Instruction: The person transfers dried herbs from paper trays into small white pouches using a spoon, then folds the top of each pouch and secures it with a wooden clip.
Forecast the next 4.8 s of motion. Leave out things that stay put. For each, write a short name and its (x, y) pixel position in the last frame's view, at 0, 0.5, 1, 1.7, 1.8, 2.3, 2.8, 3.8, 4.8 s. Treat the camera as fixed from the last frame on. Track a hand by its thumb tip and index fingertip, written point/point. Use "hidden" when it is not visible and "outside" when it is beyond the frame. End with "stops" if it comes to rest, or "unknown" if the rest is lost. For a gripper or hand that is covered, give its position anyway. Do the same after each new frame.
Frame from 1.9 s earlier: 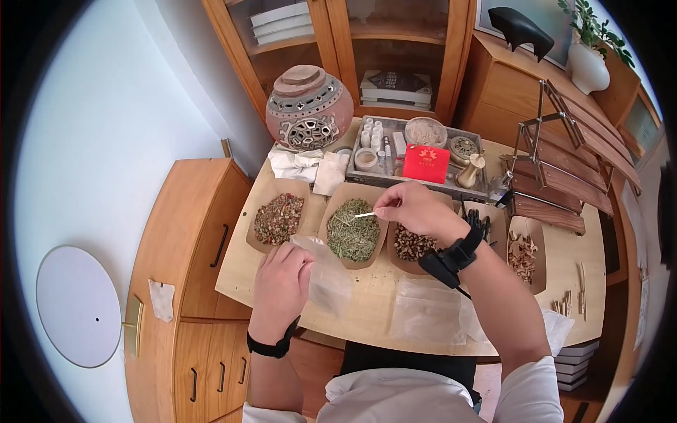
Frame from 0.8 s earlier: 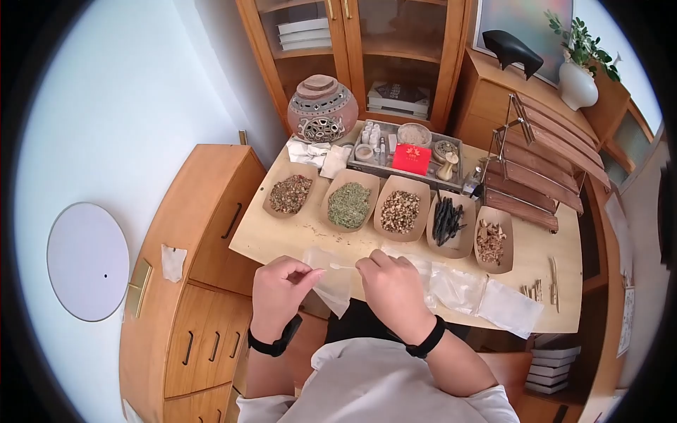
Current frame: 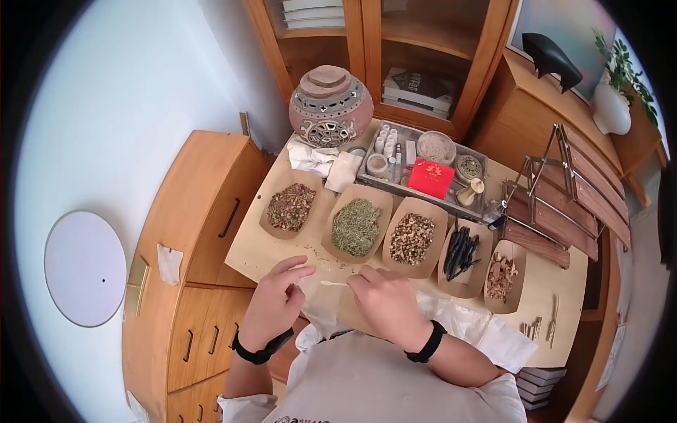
small pale spoon: (334, 283) (329, 274) (384, 209) (382, 194) (377, 197) (365, 214) (371, 215) (338, 257) (370, 221)
translucent white pouch: (322, 301) (313, 288) (306, 278) (316, 285) (317, 284) (318, 284) (322, 278) (325, 278) (323, 268)
left hand: (295, 291)/(313, 269) (295, 274)/(305, 250) (292, 265)/(292, 245) (301, 264)/(298, 245) (302, 262)/(299, 244) (304, 261)/(304, 241) (309, 257)/(308, 234) (304, 262)/(315, 239) (307, 257)/(308, 230)
right hand: (363, 296)/(363, 291) (356, 285)/(350, 275) (404, 211)/(405, 211) (399, 193)/(397, 190) (392, 195)/(392, 194) (374, 212)/(374, 212) (382, 214)/(381, 214) (361, 258)/(356, 253) (380, 222)/(379, 218)

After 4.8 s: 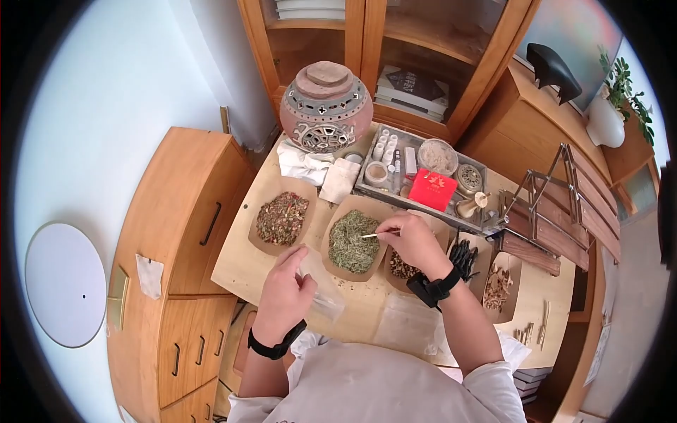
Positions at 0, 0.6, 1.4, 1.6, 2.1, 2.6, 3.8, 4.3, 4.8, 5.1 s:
small pale spoon: (370, 236) (369, 238) (339, 287) (336, 292) hidden hidden (404, 223) (372, 230) (366, 235) (372, 233)
translucent white pouch: (325, 290) (328, 288) (325, 298) (328, 297) (327, 297) (329, 293) (308, 279) (309, 271) (312, 270) (315, 270)
left hand: (306, 279)/(306, 248) (313, 277)/(308, 247) (299, 291)/(314, 266) (306, 288)/(318, 265) (339, 319)/(325, 271) (341, 333)/(314, 258) (316, 308)/(285, 255) (320, 299)/(284, 249) (324, 297)/(287, 247) (326, 298)/(289, 248)
right hand: (382, 237)/(380, 233) (381, 240)/(380, 235) (361, 292)/(360, 289) (360, 300)/(355, 295) (343, 301)/(345, 298) (343, 302)/(335, 299) (421, 225)/(420, 226) (383, 230)/(382, 230) (376, 236)/(375, 232) (382, 236)/(381, 232)

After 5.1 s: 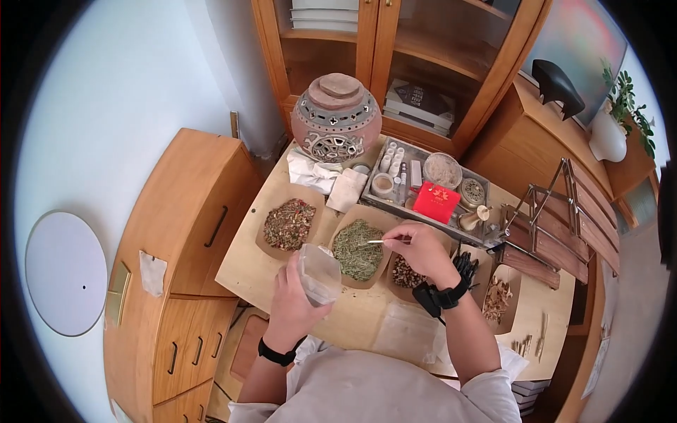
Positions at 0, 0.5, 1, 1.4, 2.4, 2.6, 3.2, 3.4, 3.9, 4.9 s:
small pale spoon: (377, 242) (347, 259) (391, 237) (376, 251) (345, 261) (386, 236) (376, 251) (375, 252) (380, 248) (393, 258)
right hand: (386, 245)/(385, 241) (372, 262)/(371, 262) (405, 233)/(405, 234) (386, 252)/(385, 247) (369, 263)/(366, 261) (402, 239)/(400, 238) (386, 252)/(387, 251) (385, 253)/(385, 250) (390, 252)/(390, 250) (410, 255)/(411, 255)

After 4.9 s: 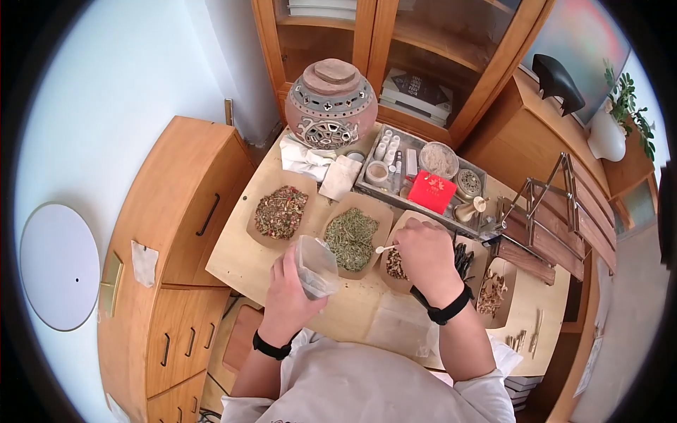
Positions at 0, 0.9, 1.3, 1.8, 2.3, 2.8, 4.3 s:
small pale spoon: (387, 247) (368, 245) (371, 241) (330, 263) (380, 225) (367, 238) (379, 238)
right hand: (404, 245)/(405, 245) (378, 247)/(379, 243) (383, 244)/(383, 240) (357, 262)/(351, 259) (395, 226)/(394, 224) (376, 240)/(376, 236) (393, 235)/(393, 235)

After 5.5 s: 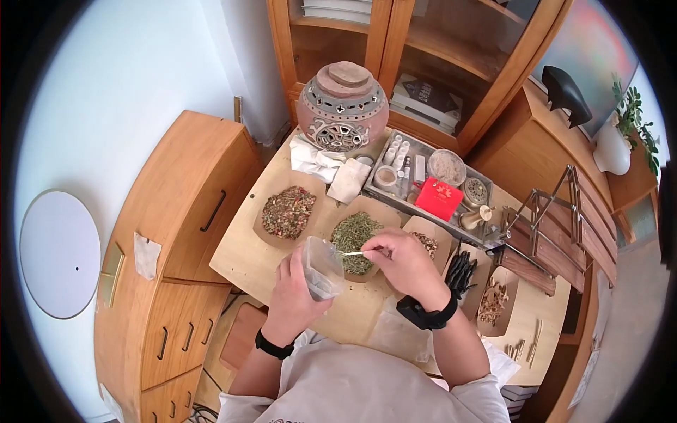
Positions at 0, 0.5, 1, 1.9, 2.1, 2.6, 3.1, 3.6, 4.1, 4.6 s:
small pale spoon: (353, 253) (396, 218) (372, 241) (347, 253) (346, 244) (388, 217) (383, 212) (371, 228) (373, 235) (370, 244)
right hand: (368, 255)/(366, 251) (411, 219)/(410, 219) (382, 240)/(381, 237) (364, 254)/(363, 250) (369, 247)/(366, 245) (405, 218)/(402, 217) (398, 212)/(395, 210) (381, 225)/(378, 225) (384, 234)/(381, 230) (384, 245)/(379, 241)

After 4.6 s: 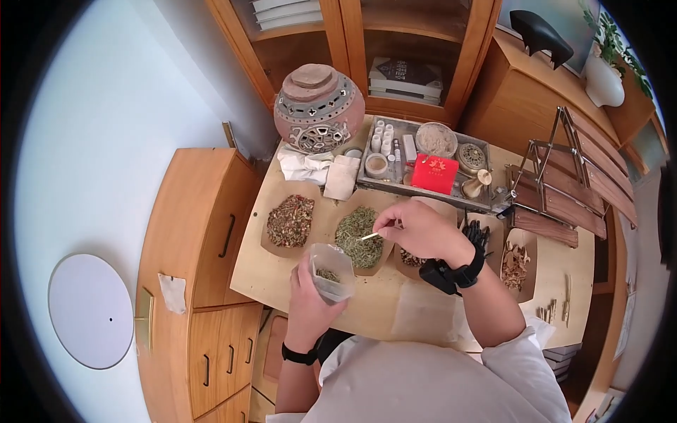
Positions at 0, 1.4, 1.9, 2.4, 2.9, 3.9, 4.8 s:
small pale spoon: (369, 236) (375, 232) (379, 229) (348, 247) (383, 228) (380, 231) (385, 209)
right hand: (382, 234)/(378, 231) (385, 231)/(385, 227) (391, 228)/(391, 225) (367, 245)/(370, 244) (397, 223)/(396, 223) (392, 230)/(391, 226) (398, 208)/(399, 206)

